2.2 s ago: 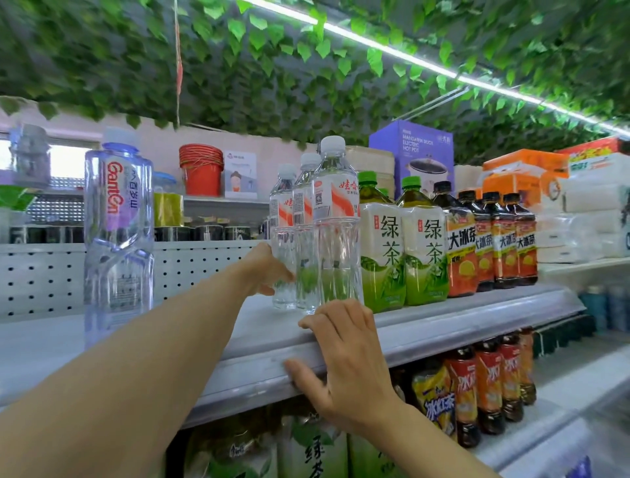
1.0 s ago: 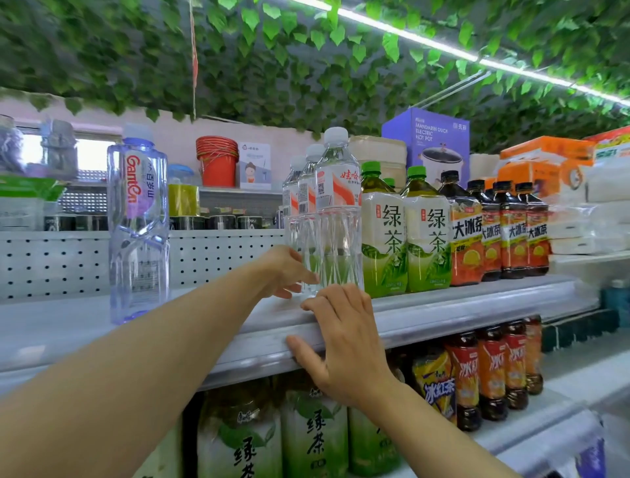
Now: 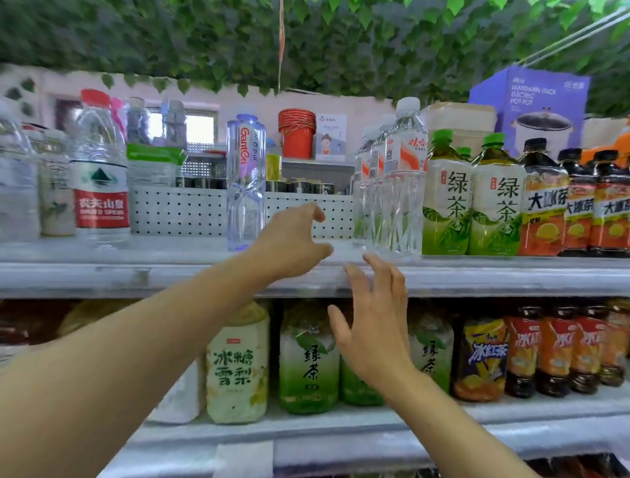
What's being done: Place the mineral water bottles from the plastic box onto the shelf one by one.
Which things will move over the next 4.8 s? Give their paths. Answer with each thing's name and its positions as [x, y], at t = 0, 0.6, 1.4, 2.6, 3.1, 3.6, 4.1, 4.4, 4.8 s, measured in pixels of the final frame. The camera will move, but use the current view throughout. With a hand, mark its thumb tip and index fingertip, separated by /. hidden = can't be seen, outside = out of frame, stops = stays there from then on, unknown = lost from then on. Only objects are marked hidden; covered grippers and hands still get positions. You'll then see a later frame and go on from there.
left hand: [333, 241]/[324, 211] outside unknown
right hand: [330, 306]/[345, 272] outside outside outside outside outside outside outside outside/[71, 346]

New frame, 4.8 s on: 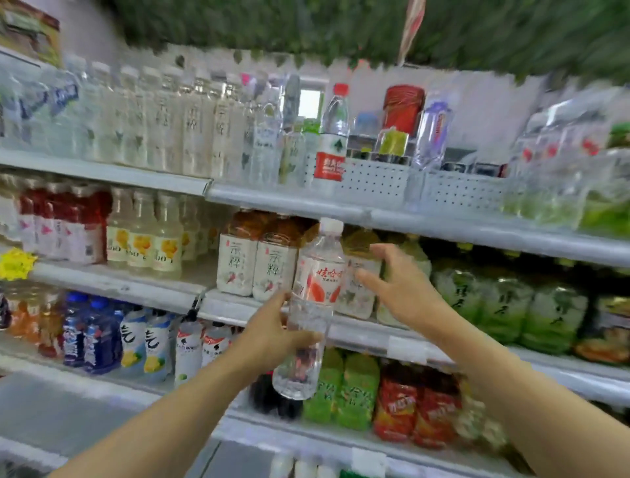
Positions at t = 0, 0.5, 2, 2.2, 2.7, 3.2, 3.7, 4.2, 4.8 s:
clear water bottle, white cap, red-white label: [313, 309] [474, 218] [510, 162] [500, 164] [493, 169] [495, 171] [499, 171] [501, 171] [509, 171]
left hand: [321, 335]/[308, 297] [473, 241]/[457, 216] [508, 195]/[496, 182] [499, 196]/[481, 182] [491, 196]/[474, 181] [487, 200]/[476, 189] [490, 202]/[484, 190] [483, 204]/[474, 195] [500, 208]/[487, 205]
right hand: [355, 266]/[368, 241] [518, 236]/[534, 209] [506, 233]/[513, 223] stops

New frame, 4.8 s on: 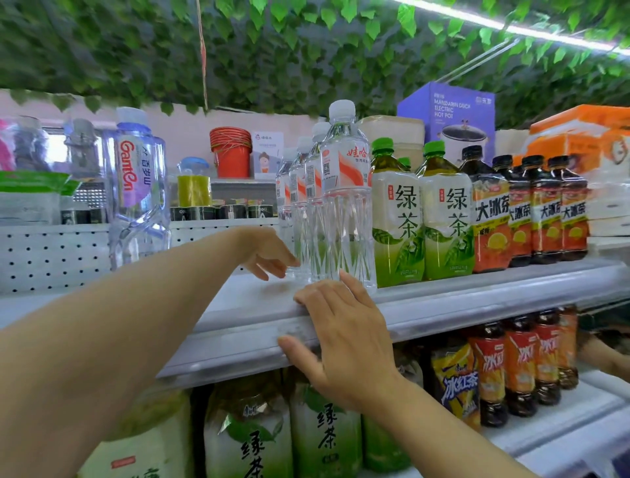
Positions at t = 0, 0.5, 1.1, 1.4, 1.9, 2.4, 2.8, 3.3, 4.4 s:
left hand: [298, 263]/[288, 259] [306, 269]/[286, 234] [304, 269]/[284, 236] [288, 269]/[272, 243] [228, 260]/[217, 235] outside unknown
right hand: [278, 329]/[298, 308] [279, 328]/[299, 306] [280, 329]/[299, 306] [278, 330]/[297, 308] [250, 364]/[270, 308] outside unknown

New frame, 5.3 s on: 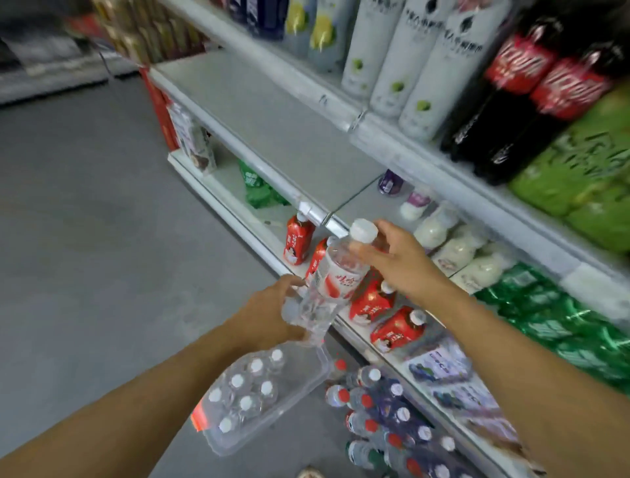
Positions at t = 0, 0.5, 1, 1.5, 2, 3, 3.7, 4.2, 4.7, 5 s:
clear water bottle, white cap, red-white label: [334, 281] outside hidden hidden hidden hidden hidden hidden hidden hidden
left hand: [308, 334]/[305, 282] [500, 160]/[468, 55] unknown
right hand: [345, 246]/[349, 233] outside unknown

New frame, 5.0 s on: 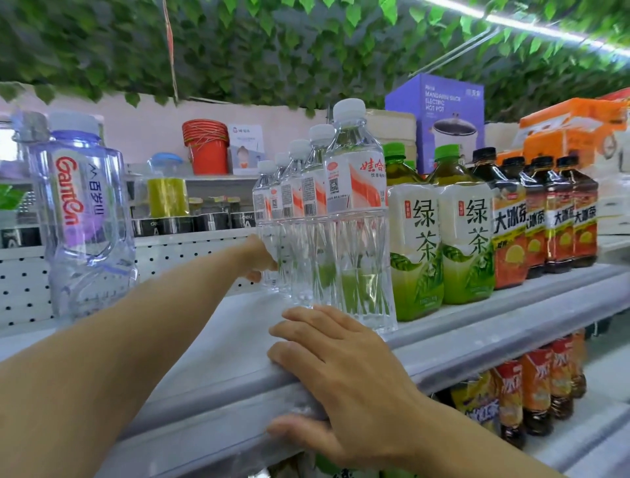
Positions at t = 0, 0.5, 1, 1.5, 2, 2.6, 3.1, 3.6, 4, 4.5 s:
left hand: [276, 267]/[262, 252] [277, 268]/[267, 259] [275, 268]/[264, 258] [274, 274]/[263, 267] [247, 289]/[235, 286] [67, 449]/[48, 397] unknown
right hand: [265, 408]/[281, 358] [264, 409]/[280, 358] [263, 406]/[282, 360] [266, 410]/[284, 359] [267, 411]/[281, 357] outside unknown

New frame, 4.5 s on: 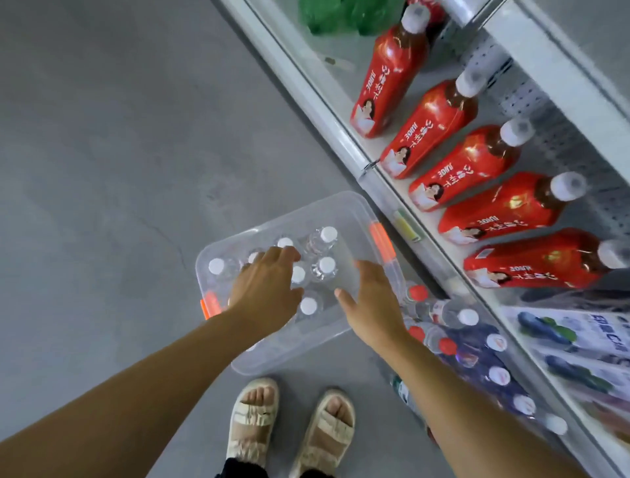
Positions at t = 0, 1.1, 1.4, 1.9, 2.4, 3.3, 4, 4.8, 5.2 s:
clear water bottle, white cap, red-white label: [323, 270] [393, 263] outside hidden hidden hidden hidden hidden hidden
left hand: [301, 283]/[298, 251] [340, 276]/[341, 233] [481, 259]/[482, 132] unknown
right hand: [337, 286]/[353, 259] [398, 248]/[416, 231] outside unknown

